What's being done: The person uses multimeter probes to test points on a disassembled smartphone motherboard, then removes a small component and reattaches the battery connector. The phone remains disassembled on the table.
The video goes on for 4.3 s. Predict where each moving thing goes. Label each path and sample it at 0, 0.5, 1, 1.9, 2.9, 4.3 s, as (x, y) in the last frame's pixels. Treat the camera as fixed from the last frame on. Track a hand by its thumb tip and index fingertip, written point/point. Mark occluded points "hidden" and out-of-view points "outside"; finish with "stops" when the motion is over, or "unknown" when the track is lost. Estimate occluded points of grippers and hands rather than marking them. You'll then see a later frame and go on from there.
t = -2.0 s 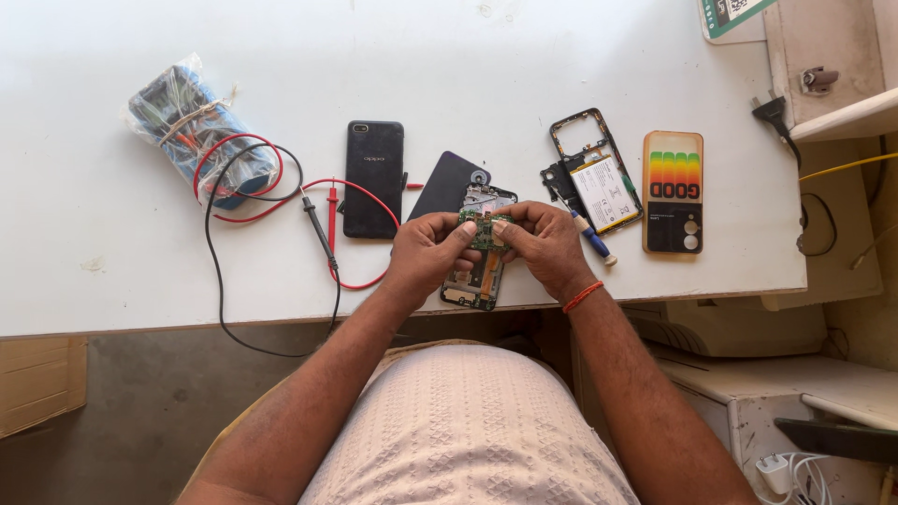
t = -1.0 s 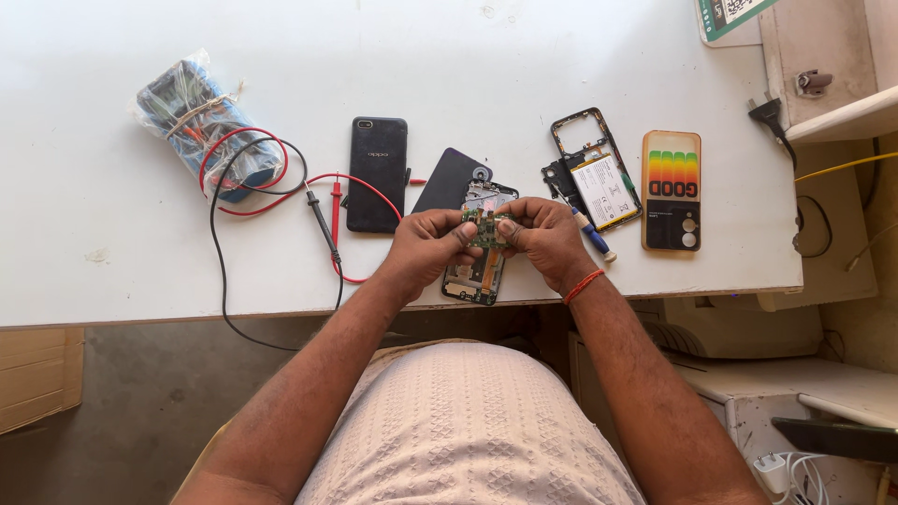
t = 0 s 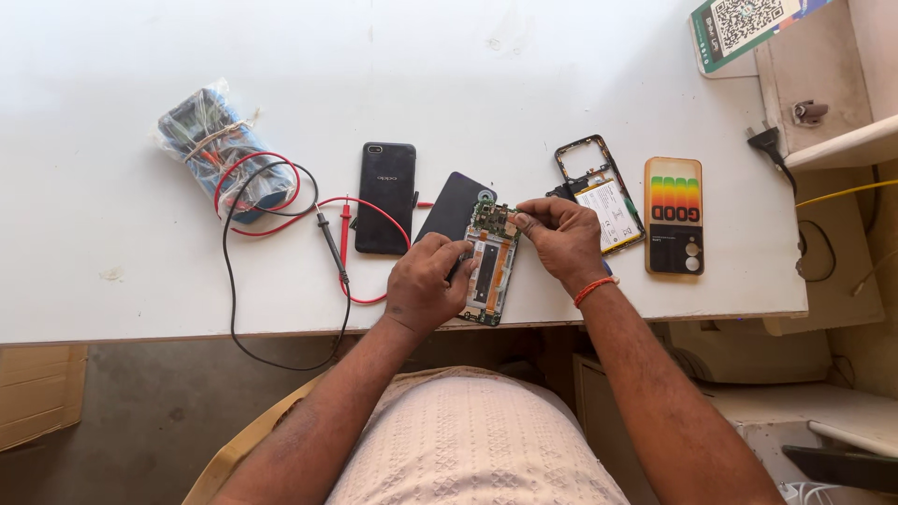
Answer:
right hand: (515, 216)/(517, 208) (506, 220)/(509, 213) (509, 221)/(509, 210) (504, 224)/(509, 212) (500, 228)/(511, 218) (495, 237)/(480, 228)

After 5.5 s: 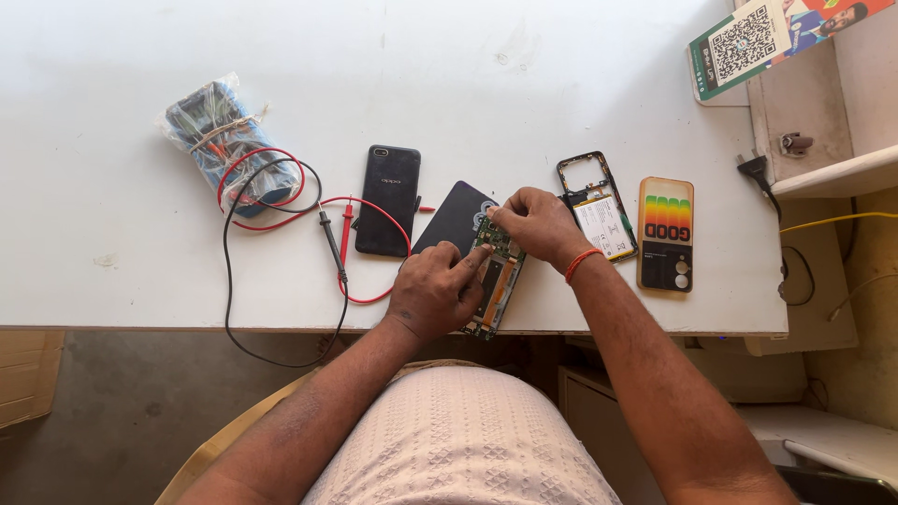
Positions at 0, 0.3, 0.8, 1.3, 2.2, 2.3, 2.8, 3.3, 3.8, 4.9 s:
right hand: (492, 213)/(505, 223) (491, 227)/(492, 228) (497, 229)/(494, 231) (524, 228)/(497, 215) (513, 261)/(515, 223) (511, 262)/(515, 223) stops

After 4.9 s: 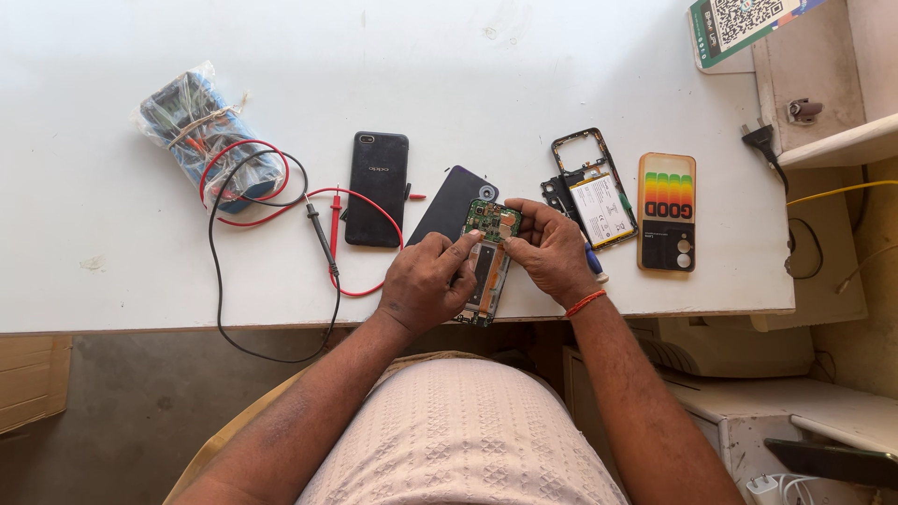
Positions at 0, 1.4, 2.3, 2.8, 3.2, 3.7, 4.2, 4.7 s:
left hand: (462, 261)/(474, 230) (465, 261)/(477, 230) (463, 263)/(475, 235) (467, 261)/(464, 226) (466, 262)/(466, 234) (469, 262)/(476, 242) (468, 261)/(477, 239) (469, 263)/(467, 252)
right hand: (506, 241)/(507, 206) (510, 240)/(510, 208) (505, 242)/(505, 213) (496, 226)/(508, 214) stops

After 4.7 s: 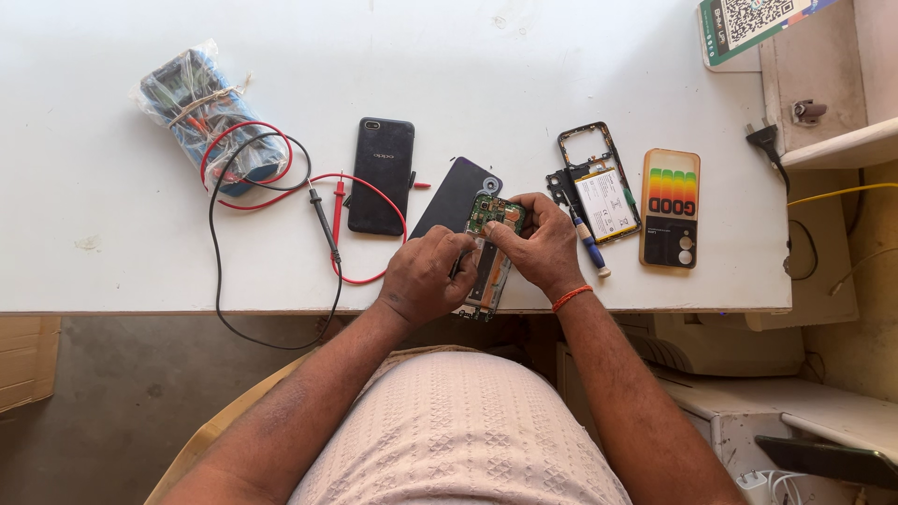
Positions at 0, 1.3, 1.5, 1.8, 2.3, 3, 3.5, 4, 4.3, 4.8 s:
green phone motherboard: (497, 216) (493, 220) (491, 217) (492, 222) (495, 218) (474, 216) (473, 219) (473, 214) (472, 209) (465, 189)
open smartphone chassis: (485, 258) (485, 263) (483, 260) (482, 264) (480, 261) (471, 259) (471, 262) (469, 257) (467, 253) (472, 231)
left hand: (468, 256)/(467, 245) (460, 254)/(458, 238) (457, 249)/(457, 235) (466, 248)/(453, 200) (484, 229)/(469, 233) (464, 232)/(470, 234) (464, 234)/(470, 236) (462, 231)/(468, 233) (463, 225)/(469, 225) (440, 207)/(464, 197)
right hand: (492, 225)/(508, 211) (483, 228)/(502, 212) (481, 226)/(501, 207) (493, 232)/(503, 213) (504, 233)/(506, 209) (499, 233)/(501, 216) (492, 233)/(502, 233) (492, 229)/(501, 229) (490, 225)/(500, 228) (509, 217)/(506, 213)

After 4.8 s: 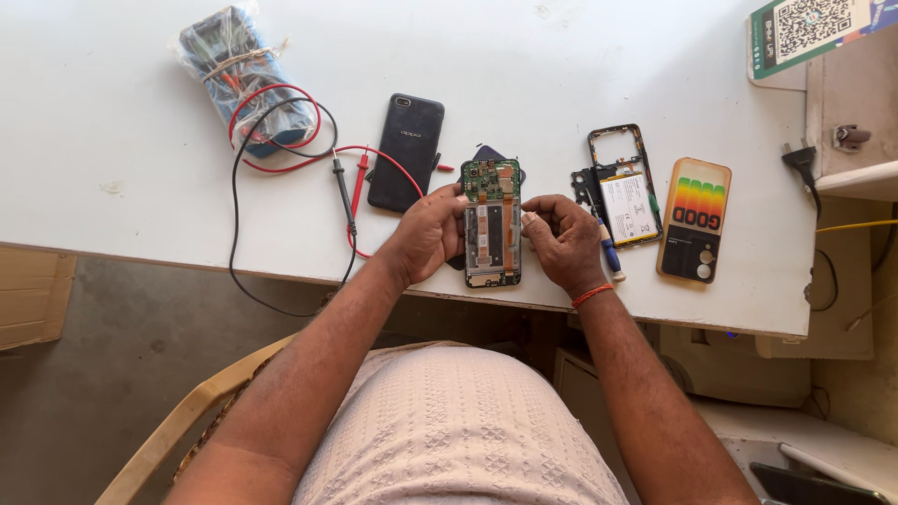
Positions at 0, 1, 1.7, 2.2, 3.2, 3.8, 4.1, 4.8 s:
green phone motherboard: (490, 180) (482, 189) (484, 202) (483, 201) (485, 195) (484, 199) (483, 202) (483, 206)
open smartphone chassis: (491, 223) (483, 231) (481, 244) (479, 245) (483, 237) (482, 239) (481, 242) (478, 247)
left hand: (463, 195)/(488, 188) (460, 205)/(481, 196) (462, 216)/(482, 209) (470, 207)/(486, 207) (481, 205)/(487, 202) (475, 196)/(484, 205) stops
right hand: (530, 214)/(526, 209) (507, 229)/(519, 197) (493, 248)/(503, 202) (489, 245)/(503, 202) (492, 233)/(509, 199) (492, 231)/(513, 196) (495, 233)/(516, 197) (495, 235)/(520, 190)

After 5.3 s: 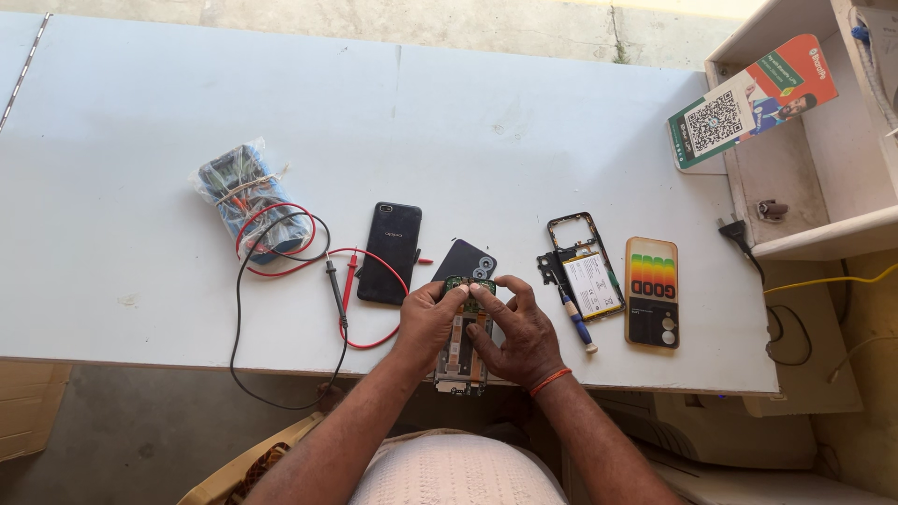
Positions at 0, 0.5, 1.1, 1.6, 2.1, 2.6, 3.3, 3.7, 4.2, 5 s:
green phone motherboard: (470, 293) (472, 295) (474, 287) (473, 283) (474, 283) (463, 269) stops
open smartphone chassis: (464, 337) (470, 337) (473, 326) (472, 321) (472, 321) (470, 308) stops
white phone battery with yellow edges: (591, 283) (591, 283) (591, 283) (592, 278) (594, 277) (563, 291) (474, 321) (470, 322) stops
left hand: (462, 287)/(472, 294) (466, 294)/(476, 297) (466, 299)/(474, 289) (465, 291)/(475, 284) (465, 290)/(475, 284) (457, 279)/(467, 269) (446, 269)/(464, 272) (441, 269)/(464, 273) (467, 296)/(467, 270) (464, 299)/(463, 272)
right hand: (471, 327)/(475, 288) (472, 322)/(477, 289) (596, 290)/(613, 279) (613, 277)/(624, 274) (625, 269)/(633, 274) (579, 300)/(591, 275) (501, 322)/(496, 310) (494, 318)/(492, 309) (489, 322)/(491, 312) (478, 319)/(484, 283)

